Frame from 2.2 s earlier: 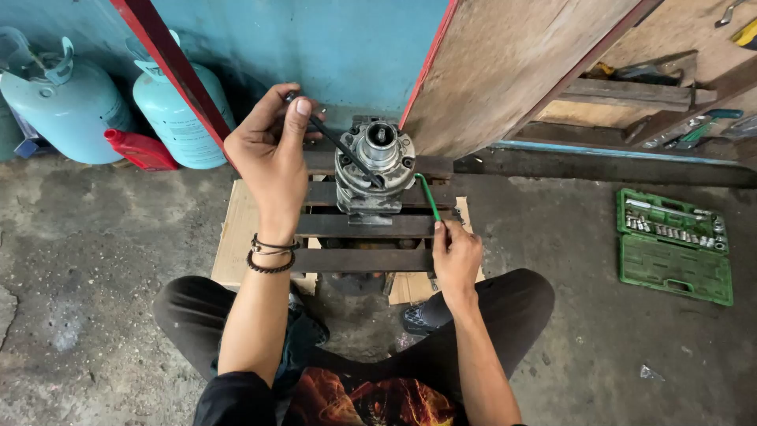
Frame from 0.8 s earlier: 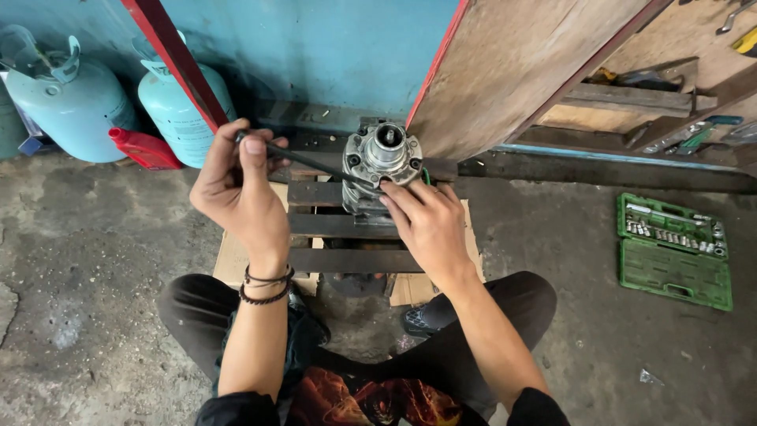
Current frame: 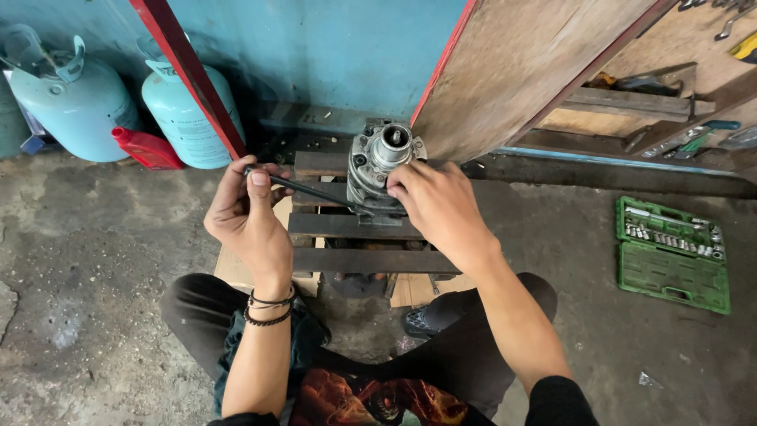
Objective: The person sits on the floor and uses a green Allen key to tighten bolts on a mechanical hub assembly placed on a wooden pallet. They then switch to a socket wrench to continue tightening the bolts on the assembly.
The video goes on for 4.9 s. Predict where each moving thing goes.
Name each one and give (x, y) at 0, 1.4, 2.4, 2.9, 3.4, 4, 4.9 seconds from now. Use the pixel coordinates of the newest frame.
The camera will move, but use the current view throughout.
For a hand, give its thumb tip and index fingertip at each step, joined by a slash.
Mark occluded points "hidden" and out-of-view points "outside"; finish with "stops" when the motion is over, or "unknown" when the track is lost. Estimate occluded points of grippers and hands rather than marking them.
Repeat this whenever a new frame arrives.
long black bolt: (302, 188) (375, 207) (388, 210) (400, 222) (403, 228) (422, 223) (498, 244)
left hand: (256, 171)/(253, 161) (294, 207)/(294, 197) (308, 216)/(309, 204) (314, 215)/(318, 202) (319, 216)/(322, 204) (326, 221)/(331, 208) (406, 245)/(409, 228)
right hand: (394, 192)/(395, 189) (438, 212)/(433, 212) (441, 221)/(443, 205) (444, 237)/(443, 228) (441, 249)/(441, 243) (453, 237)/(447, 227) (409, 246)/(407, 235)

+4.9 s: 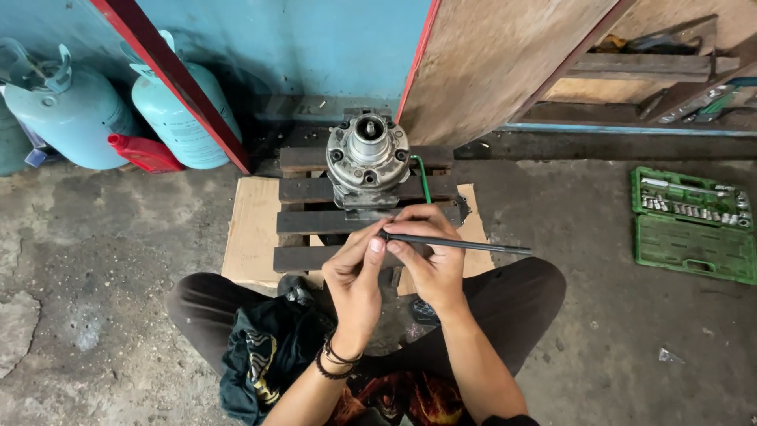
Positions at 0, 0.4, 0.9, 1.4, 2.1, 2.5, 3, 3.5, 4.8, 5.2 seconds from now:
long black bolt: (455, 243) (471, 222) (419, 208) (405, 217) (398, 231) stops
green Allen key: (426, 185) (426, 185) (426, 185) (426, 185) (426, 188) (429, 183) (466, 163) (431, 195) (412, 174) (408, 171)
metal hub assembly: (368, 161) (368, 161) (368, 161) (368, 161) (368, 161) (368, 161) (368, 161) (368, 161) (366, 192) (365, 189)
left hand: (385, 241)/(387, 222) (429, 272)/(427, 251) (403, 285)/(410, 271) (390, 285)/(399, 273) (360, 259)/(370, 244) (345, 204)/(354, 187) (397, 118)/(404, 102) (417, 148)/(420, 153) (416, 165)/(410, 167) (417, 167)/(413, 171)
right hand: (388, 242)/(386, 229) (429, 248)/(426, 240) (412, 243)/(426, 246) (403, 249)/(418, 254) (430, 213)/(444, 208) (444, 204)/(449, 199) (488, 188)/(483, 167) (462, 225)/(446, 195) (447, 190)/(423, 175) (448, 195)/(423, 179)

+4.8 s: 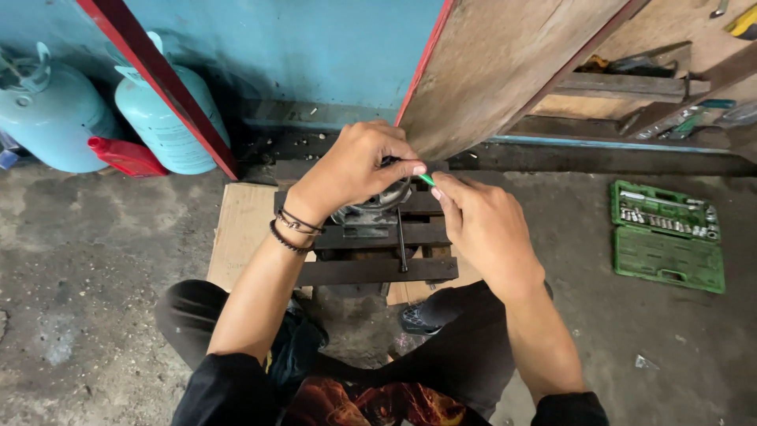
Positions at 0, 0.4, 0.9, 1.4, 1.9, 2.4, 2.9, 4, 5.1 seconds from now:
green Allen key: (429, 180) (430, 182) (431, 183) (429, 166) (424, 160) (423, 163) (420, 157) (426, 169) (463, 166)
metal hub assembly: (374, 196) (373, 193) (368, 193) (374, 173) (379, 161) (375, 158) (378, 161) (372, 179) (373, 189)
left hand: (419, 170)/(413, 171) (420, 172)/(416, 176) (421, 181)/(421, 176) (415, 179)/(397, 104) (418, 173)/(366, 134) (409, 183)/(370, 133) (413, 190)/(379, 135) (395, 152)/(389, 107) (401, 155)/(424, 133)
right hand: (448, 195)/(425, 180) (450, 200)/(425, 184) (452, 200)/(432, 185) (447, 179)/(433, 173) (436, 168)/(443, 173) (426, 168)/(453, 178) (412, 168)/(440, 141) (441, 182)/(432, 190) (466, 158)/(457, 152)

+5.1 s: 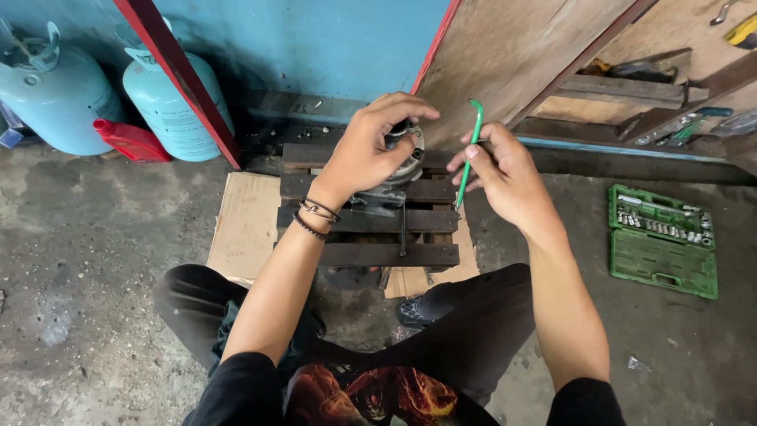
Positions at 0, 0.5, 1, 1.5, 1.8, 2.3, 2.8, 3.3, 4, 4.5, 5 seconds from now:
green Allen key: (470, 155) (455, 197) (473, 161) (455, 161) (441, 165) (451, 197) (447, 181) (441, 116) (467, 157) (448, 180) (446, 127)
metal hub assembly: (388, 163) (390, 166) (393, 164) (391, 166) (390, 176) stops
left hand: (412, 140)/(436, 117) (411, 138)/(435, 118) (410, 140)/(434, 117) (418, 143)/(441, 126) (415, 146)/(438, 146) (413, 149)/(434, 150) (416, 148)/(432, 148) (422, 151)/(434, 138) (416, 142)/(437, 133) (419, 149)/(430, 147) (425, 149)/(436, 132)
right hand: (473, 147)/(464, 141) (454, 188)/(453, 186) (478, 153)/(472, 146) (465, 171)/(450, 171) (447, 172)/(434, 174) (439, 174)/(427, 178) (460, 211)/(449, 194) (451, 105)/(440, 95) (483, 176)/(481, 164) (461, 209)/(453, 206) (463, 120)/(453, 107)

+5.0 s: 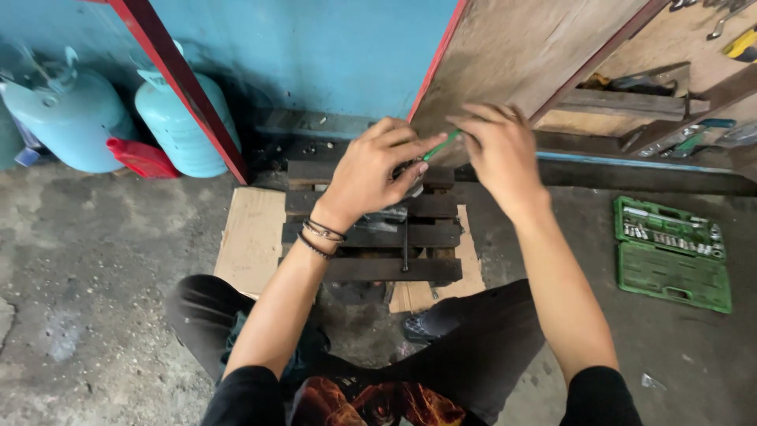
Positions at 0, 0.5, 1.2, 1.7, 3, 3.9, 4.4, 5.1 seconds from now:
green Allen key: (445, 142) (425, 122) (460, 185) (450, 193) (415, 122) (463, 151) (463, 179) (456, 145)
left hand: (424, 164)/(434, 148) (421, 167)/(433, 151) (420, 162)/(431, 157) (420, 165)/(433, 160) (415, 162)/(428, 156) (409, 155)/(432, 152) (414, 163)/(430, 157) (419, 164)/(435, 152)
right hand: (461, 135)/(451, 123) (435, 109)/(416, 91) (475, 210)/(469, 200) (465, 226)/(458, 220) (413, 112)/(400, 98) (489, 159)/(486, 150) (483, 199)/(476, 186) (475, 143)/(463, 132)

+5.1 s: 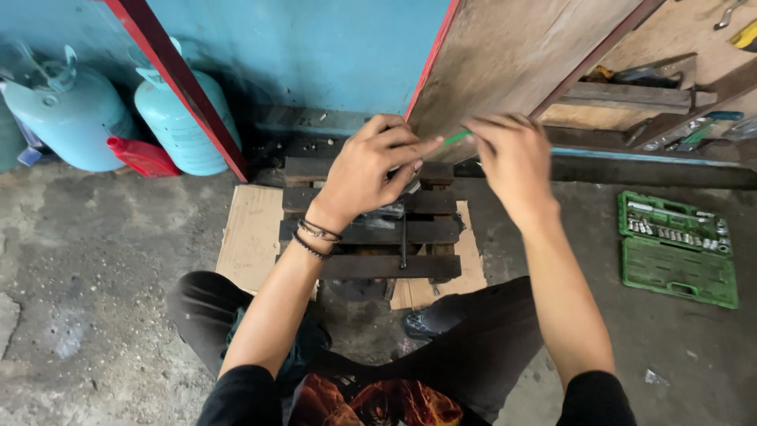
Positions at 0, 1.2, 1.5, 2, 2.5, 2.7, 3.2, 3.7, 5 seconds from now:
green Allen key: (455, 138) (463, 168) (456, 191) (447, 197) (459, 180) (456, 141) (406, 116) (411, 112) (453, 191)
right hand: (475, 137)/(463, 126) (490, 187)/(486, 173) (474, 217)/(468, 200) (455, 239)/(452, 211) (492, 215)/(480, 191) (477, 139)/(464, 129) (399, 115)/(384, 84) (408, 101)/(396, 75) (475, 227)/(474, 214)

